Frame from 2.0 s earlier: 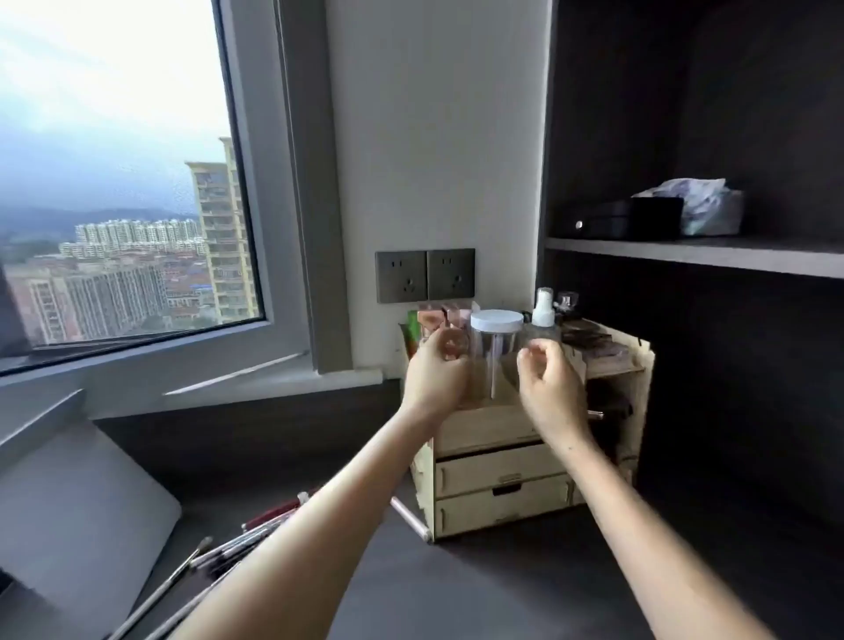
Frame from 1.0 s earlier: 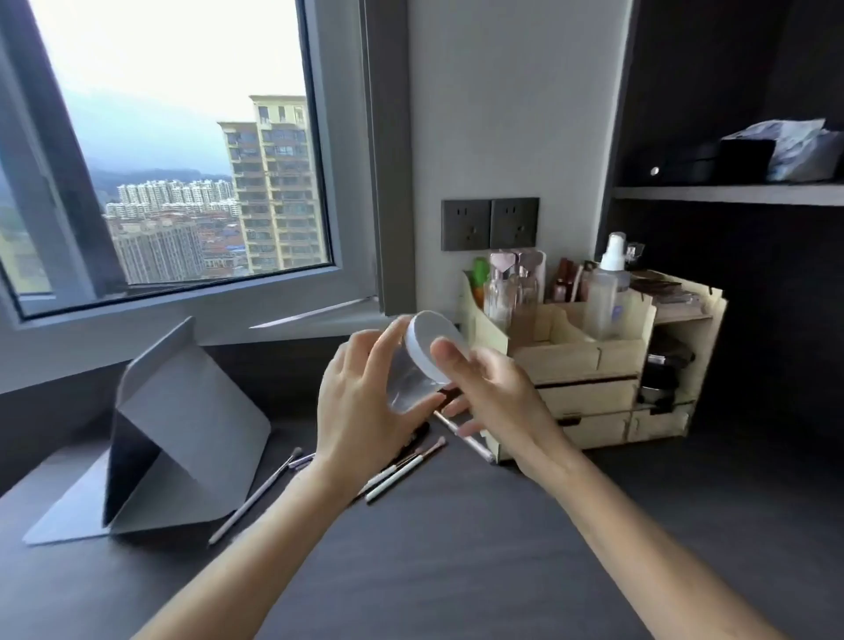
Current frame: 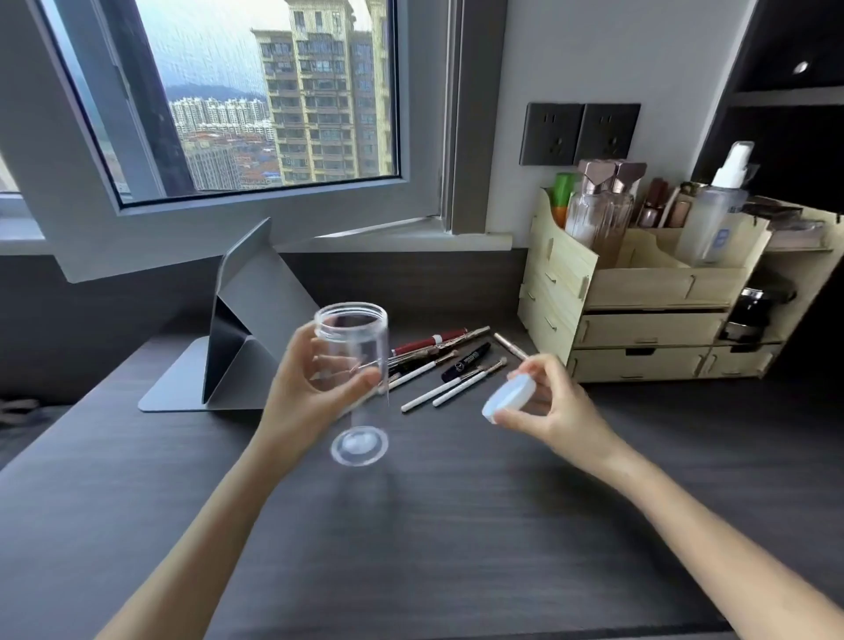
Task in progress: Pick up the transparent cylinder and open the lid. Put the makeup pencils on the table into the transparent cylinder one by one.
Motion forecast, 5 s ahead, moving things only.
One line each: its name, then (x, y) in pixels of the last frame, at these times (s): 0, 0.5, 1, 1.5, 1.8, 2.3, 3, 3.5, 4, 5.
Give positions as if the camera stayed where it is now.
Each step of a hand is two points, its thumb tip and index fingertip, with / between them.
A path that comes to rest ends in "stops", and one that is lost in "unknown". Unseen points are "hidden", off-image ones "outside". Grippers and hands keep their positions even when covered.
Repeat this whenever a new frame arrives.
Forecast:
transparent plastic cylinder: (355, 384) (342, 379) (356, 388) (363, 373) (372, 386) (313, 370) (325, 356) (359, 377) (356, 377) (339, 367)
white round lid: (509, 397) (494, 432) stops
thick black makeup pencil: (466, 362) (466, 362) (466, 362) (425, 356) (369, 412) (320, 401) hidden hidden hidden hidden
slim black eyeliner pen: hidden (394, 363) (394, 363) (394, 363) (394, 363) (394, 363) (413, 287) (434, 306) (423, 331) (342, 378)
left hand: (381, 378)/(352, 328) (368, 366)/(325, 332) (385, 391)/(344, 337) (396, 405)/(353, 334) (402, 414)/(363, 346) (337, 365)/(288, 322) (357, 376)/(301, 318) (384, 400)/(341, 336) (384, 402)/(340, 335) (364, 390)/(320, 328)
right hand: (491, 419)/(514, 377) (503, 368)/(494, 360) (481, 340)/(467, 338) (428, 360)/(428, 333) (370, 394)/(377, 402) (413, 345)/(411, 347) (434, 273)/(443, 257) (466, 306)/(503, 260) (457, 297)/(457, 296) (399, 340)/(387, 330)

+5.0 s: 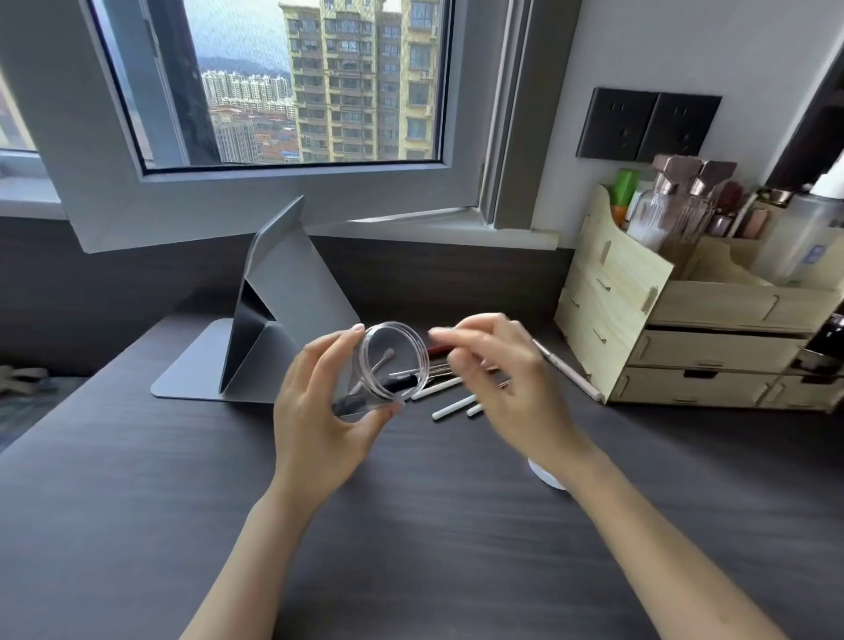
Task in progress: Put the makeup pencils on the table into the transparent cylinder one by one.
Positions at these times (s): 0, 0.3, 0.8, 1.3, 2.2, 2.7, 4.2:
transparent plastic cylinder: (377, 371) (343, 354) (343, 351) (348, 355) (385, 380) (380, 372) (385, 371)
slim grey makeup pencil: hidden (417, 371) (419, 362) (423, 371) (398, 384) hidden hidden
gold and black makeup pencil: hidden (425, 376) (425, 376) (425, 376) (442, 383) (449, 385) hidden
left hand: (402, 398)/(361, 325) (380, 378)/(317, 310) (381, 378)/(319, 316) (382, 382)/(324, 315) (413, 408)/(377, 334) (407, 395)/(365, 326) (407, 401)/(366, 324)
right hand: (450, 347)/(435, 334) (449, 357)/(445, 360) (442, 384)/(447, 365) (447, 374)/(456, 383) (398, 372)/(421, 364) (462, 379)/(467, 378) (458, 346)/(462, 337)

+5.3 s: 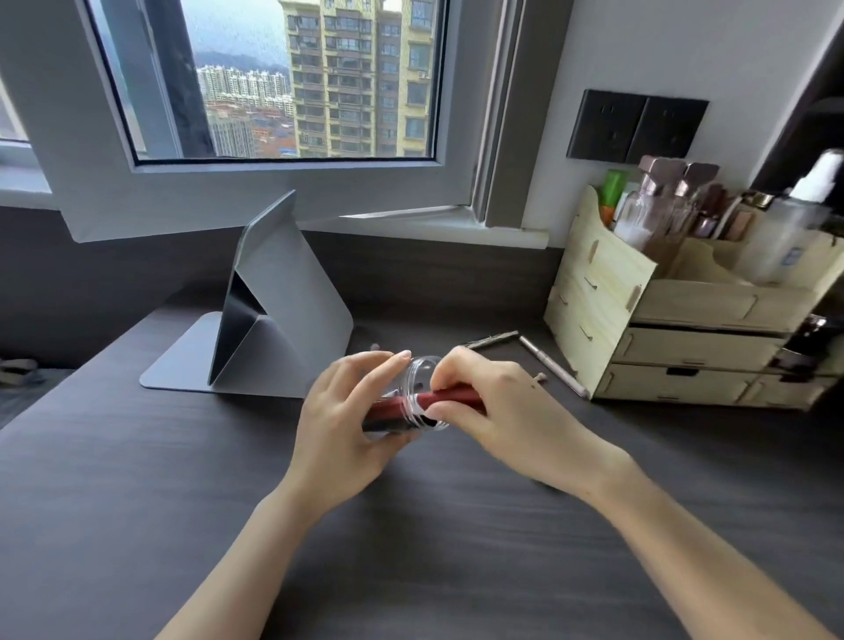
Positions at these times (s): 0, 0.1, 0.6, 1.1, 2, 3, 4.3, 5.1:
transparent plastic cylinder: (400, 397) (396, 397) (395, 383) (393, 382) (396, 384) (397, 383) (357, 361) (374, 368)
red makeup tube: (425, 402) (415, 400) (383, 406) (380, 402) (381, 408) (381, 407) (349, 390) (361, 396)
silver makeup pencil: (491, 340) (491, 340) (491, 340) (458, 339) (511, 309) (404, 391) hidden hidden
pale pink makeup pencil: (553, 366) (553, 366) (553, 366) (553, 366) hidden (531, 357) (370, 367) hidden
left hand: (422, 424)/(404, 352) (422, 424)/(401, 350) (413, 412)/(384, 337) (413, 413)/(383, 333) (416, 416)/(386, 338) (417, 414)/(383, 335) (394, 391)/(346, 314) (396, 401)/(357, 323)
right hand: (425, 404)/(430, 390) (408, 398)/(419, 382) (478, 331)/(459, 328) (474, 337)/(467, 336) (524, 300)/(488, 290) (553, 342)/(547, 366) (379, 340)/(383, 337) (466, 396)/(462, 394)

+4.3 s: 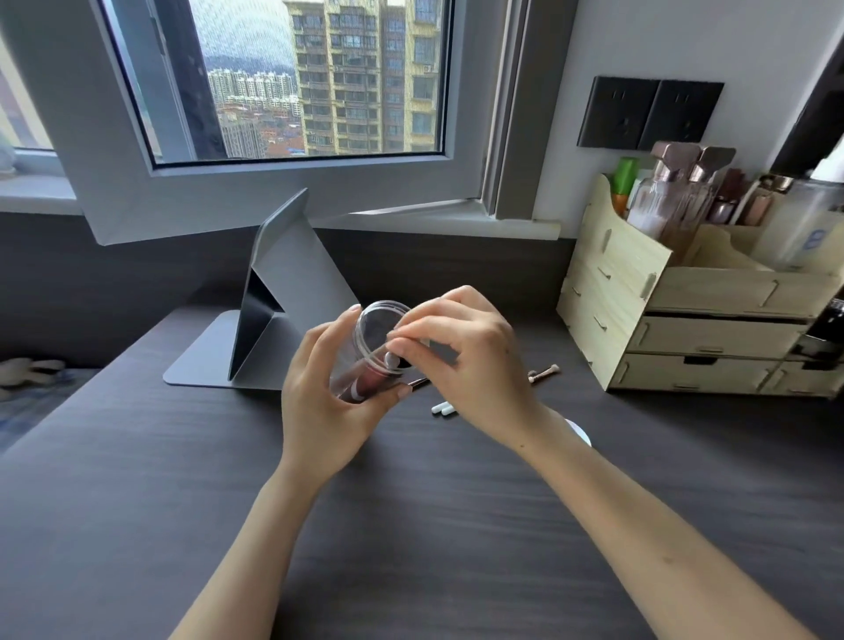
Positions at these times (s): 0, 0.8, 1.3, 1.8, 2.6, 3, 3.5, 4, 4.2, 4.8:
transparent plastic cylinder: (372, 354) (389, 361) (395, 366) (405, 371) (390, 361) (390, 360) (408, 376) (395, 366) (392, 363) (399, 368)
red makeup tube: (365, 381) (377, 388) (385, 392) (394, 395) (384, 385) (382, 386) (397, 400) (387, 390) (384, 388) (390, 393)
white-handled makeup brush: (442, 406) (442, 406) (459, 385) (467, 326) (385, 364) hidden hidden hidden hidden hidden
white-handled makeup brush: (498, 388) (498, 388) (498, 388) (498, 388) (510, 396) (515, 395) (435, 345) (387, 365) hidden hidden
white-handled makeup brush: (450, 410) (450, 410) (450, 410) (450, 410) (450, 410) (450, 410) (450, 410) (450, 410) (478, 394) (482, 325)
left hand: (409, 383)/(360, 308) (411, 393)/(372, 317) (420, 397)/(380, 319) (425, 401)/(392, 325) (417, 393)/(373, 319) (415, 393)/(372, 320) (427, 413)/(400, 331) (423, 401)/(382, 323) (415, 399)/(375, 323) (422, 401)/(384, 322)
right hand: (393, 332)/(397, 329) (480, 389)/(475, 386) (477, 391)/(474, 392) (512, 325)/(488, 315) (540, 385)/(532, 378) (564, 373)/(548, 379) (485, 339)/(476, 333) (485, 308)/(475, 316) (523, 380)/(515, 382) (555, 309)/(548, 313)

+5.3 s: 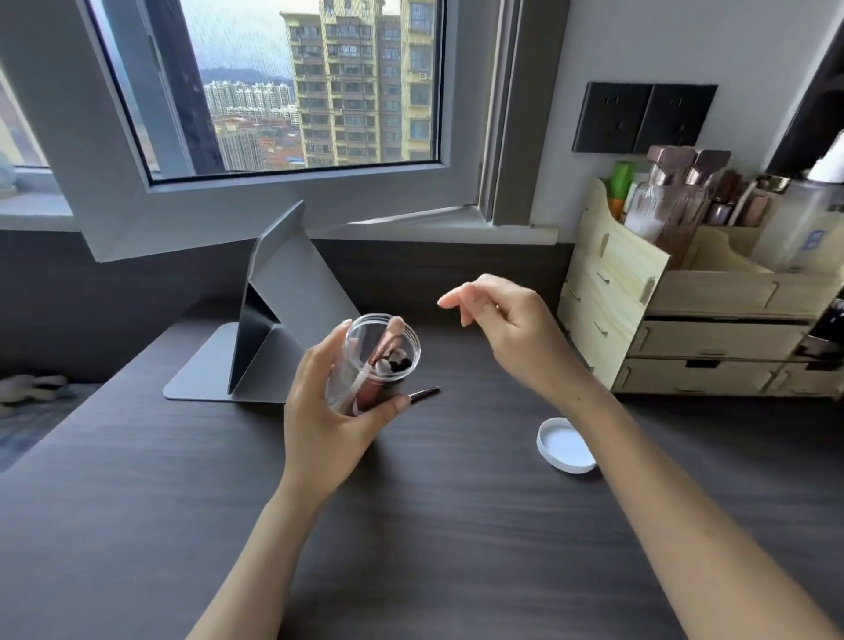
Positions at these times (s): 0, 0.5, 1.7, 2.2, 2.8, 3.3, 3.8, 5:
transparent plastic cylinder: (372, 364) (378, 374) (361, 360) (383, 372) (334, 364) (395, 377) (393, 378) (407, 378)
white round lid: (566, 446) (566, 446) (566, 446) (566, 446) (566, 446) (566, 446) (566, 446) (556, 432)
red makeup tube: (369, 391) (377, 397) (358, 385) (377, 397) (318, 373) (369, 401) (374, 402) (396, 400)
white-handled makeup brush: (369, 362) (368, 367) (441, 375) (364, 356) hidden hidden hidden hidden
white makeup brush with thin dark tip: (423, 395) hidden hidden hidden hidden (418, 419) (480, 345) (410, 372)
left hand: (408, 399)/(357, 323) (417, 400)/(368, 328) (396, 394)/(343, 325) (415, 410)/(369, 332) (368, 369)/(306, 319) (418, 399)/(374, 329) (410, 415)/(380, 337) (438, 422)/(398, 340)
right hand: (461, 283)/(437, 300) (386, 334)/(379, 343) (492, 354)/(488, 358) (390, 324)/(384, 321) (398, 357)/(388, 359) (459, 398)/(462, 398) (524, 344)/(524, 349) (540, 453)/(551, 384)

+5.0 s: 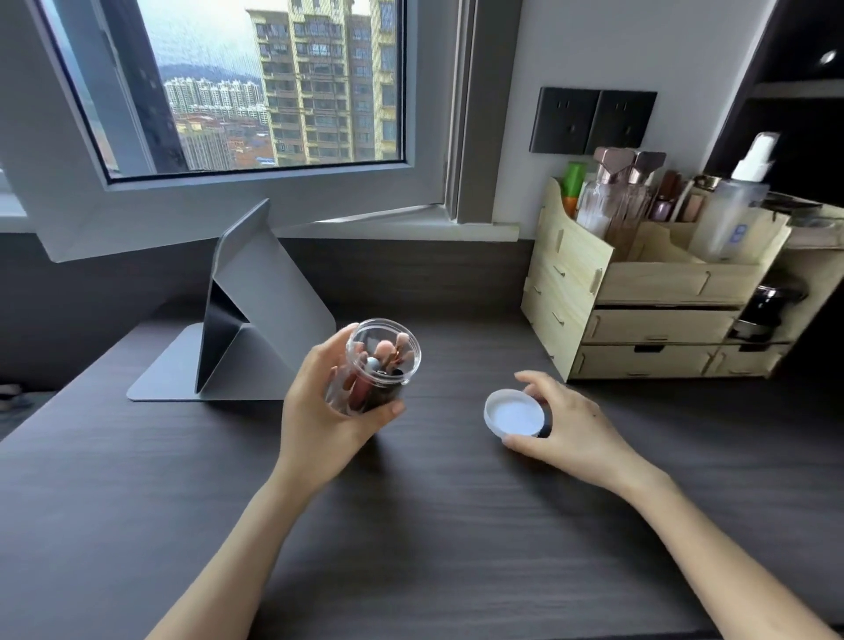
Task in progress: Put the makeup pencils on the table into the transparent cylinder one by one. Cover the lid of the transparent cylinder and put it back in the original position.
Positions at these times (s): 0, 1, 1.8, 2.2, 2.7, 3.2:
transparent plastic cylinder: (372, 368) (395, 422) (413, 391) (555, 263) (705, 195) (678, 216)
white round lid: (514, 414) (442, 369) (447, 321) (569, 180) (754, 137) (696, 170)
red makeup tube: (361, 389) (397, 413) (419, 384) (534, 273) (691, 193) (661, 209)
left hand: (403, 409)/(362, 331) (447, 440)/(437, 348) (463, 397)/(429, 308) (594, 255)/(553, 186) (604, 234)/(614, 183) (642, 240)/(654, 196)
right hand: (501, 435)/(510, 371) (408, 351)/(395, 298) (432, 352)/(432, 291) (535, 294)/(574, 214) (670, 214)/(739, 179) (641, 240)/(697, 219)

